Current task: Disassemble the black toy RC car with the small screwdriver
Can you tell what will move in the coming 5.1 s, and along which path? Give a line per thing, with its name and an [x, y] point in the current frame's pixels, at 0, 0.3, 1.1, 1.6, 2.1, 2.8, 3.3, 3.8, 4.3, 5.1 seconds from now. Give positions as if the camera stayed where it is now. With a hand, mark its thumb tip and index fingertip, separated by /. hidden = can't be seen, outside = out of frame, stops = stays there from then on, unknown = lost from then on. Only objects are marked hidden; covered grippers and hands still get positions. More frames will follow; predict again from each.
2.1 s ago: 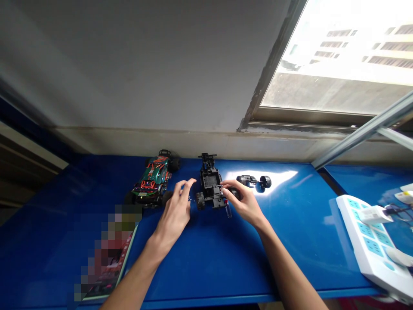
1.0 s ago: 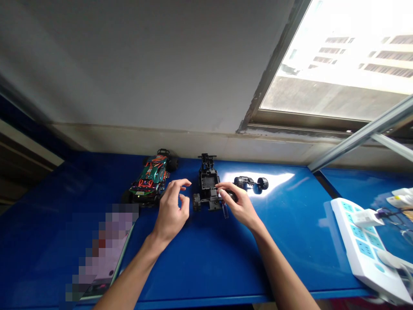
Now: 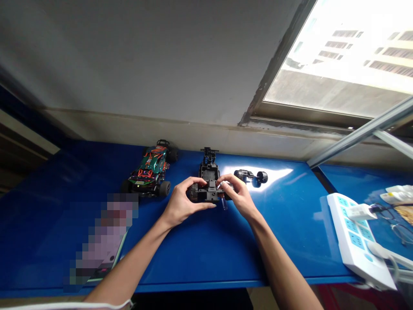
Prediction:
metal axle with two black wheels: [210, 193] [210, 194] [210, 197] [211, 199] [210, 198] [210, 197] [211, 200] [211, 197] [212, 194] [248, 196]
black plastic cover plate: [212, 194] [212, 194] [211, 197] [211, 200] [211, 198] [210, 198] [211, 202] [213, 196] [255, 178] [262, 195]
left hand: [214, 205]/[206, 185] [215, 206]/[206, 186] [213, 211]/[206, 190] [213, 214]/[207, 193] [214, 214]/[205, 191] [213, 213]/[205, 193] [213, 220]/[206, 196] [213, 214]/[205, 189] [208, 193]/[199, 183] [253, 206]/[237, 188]
right hand: [221, 183]/[219, 184] [222, 183]/[220, 184] [222, 182]/[219, 188] [219, 182]/[217, 190] [223, 190]/[215, 187] [215, 200]/[218, 190] [215, 219]/[216, 192] [219, 209]/[220, 185] [265, 181]/[248, 171] [254, 209]/[254, 180]

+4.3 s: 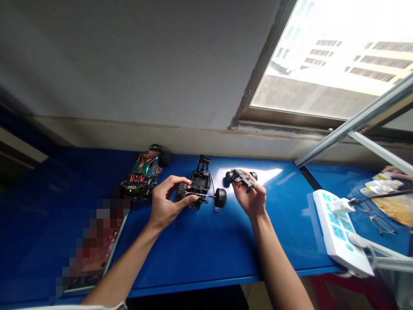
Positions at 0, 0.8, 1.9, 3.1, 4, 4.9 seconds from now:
metal axle with two black wheels: [201, 195] [244, 197] [254, 197] [251, 193] [233, 190] [233, 190]
black plastic cover plate: [243, 178] [250, 195] [251, 195] [246, 192] [240, 191] hidden
small screwdriver with red and clear handle: [216, 202] [216, 202] [216, 202] [216, 202] [215, 196] [226, 189]
left hand: [198, 194]/[190, 185] [241, 205]/[227, 189] [245, 203]/[249, 191] [242, 199]/[249, 184] [203, 211]/[200, 185] [203, 209]/[204, 190]
right hand: [252, 181]/[237, 172] [244, 208]/[243, 180] [251, 200]/[251, 186] [252, 197]/[252, 183] [215, 218]/[216, 215] [233, 186]/[231, 186]

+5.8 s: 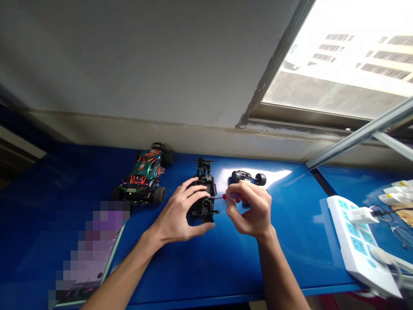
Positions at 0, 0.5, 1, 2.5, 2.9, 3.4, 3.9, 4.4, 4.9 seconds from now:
small screwdriver with red and clear handle: [225, 196] [222, 190] [216, 184] [211, 183] stops
right hand: [231, 199]/[227, 199] [220, 189]/[214, 176] [216, 191]/[214, 178] [207, 176]/[218, 187] [211, 179]/[216, 184] [212, 179]/[213, 179] [208, 183]/[199, 170] [207, 184]/[200, 169] [210, 182]/[209, 176]

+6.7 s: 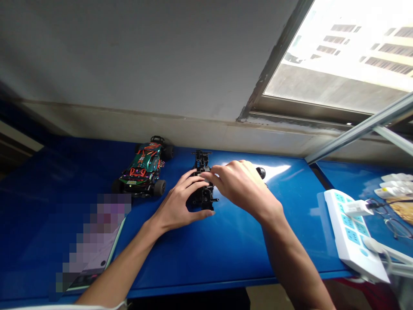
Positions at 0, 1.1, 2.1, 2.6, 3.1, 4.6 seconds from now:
right hand: [209, 175]/[217, 181] [209, 177]/[212, 178] [209, 176]/[215, 181] [209, 179]/[208, 173] [208, 176]/[218, 181] [208, 175]/[208, 172]

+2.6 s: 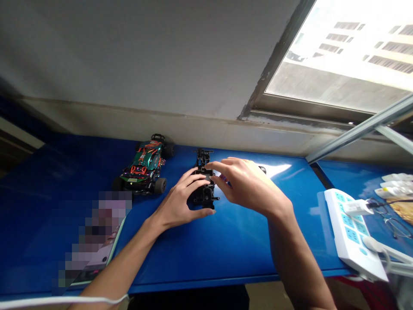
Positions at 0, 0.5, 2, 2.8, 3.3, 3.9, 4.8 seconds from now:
right hand: [210, 177]/[208, 171] [208, 174]/[218, 179] [209, 173]/[209, 170] [225, 171]/[206, 152] [219, 171]/[203, 155] [216, 179]/[199, 169] [215, 177]/[199, 163]

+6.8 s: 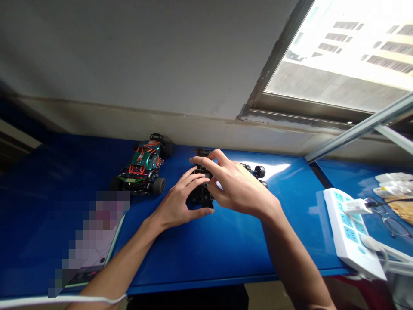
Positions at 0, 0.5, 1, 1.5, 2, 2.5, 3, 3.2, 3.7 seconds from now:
right hand: [212, 178]/[192, 160] [215, 174]/[195, 161] [214, 180]/[192, 160] [212, 174]/[197, 163] [213, 177]/[189, 157] [213, 177]/[192, 155] [214, 174]/[193, 155] [213, 177]/[190, 150] [215, 175]/[192, 155]

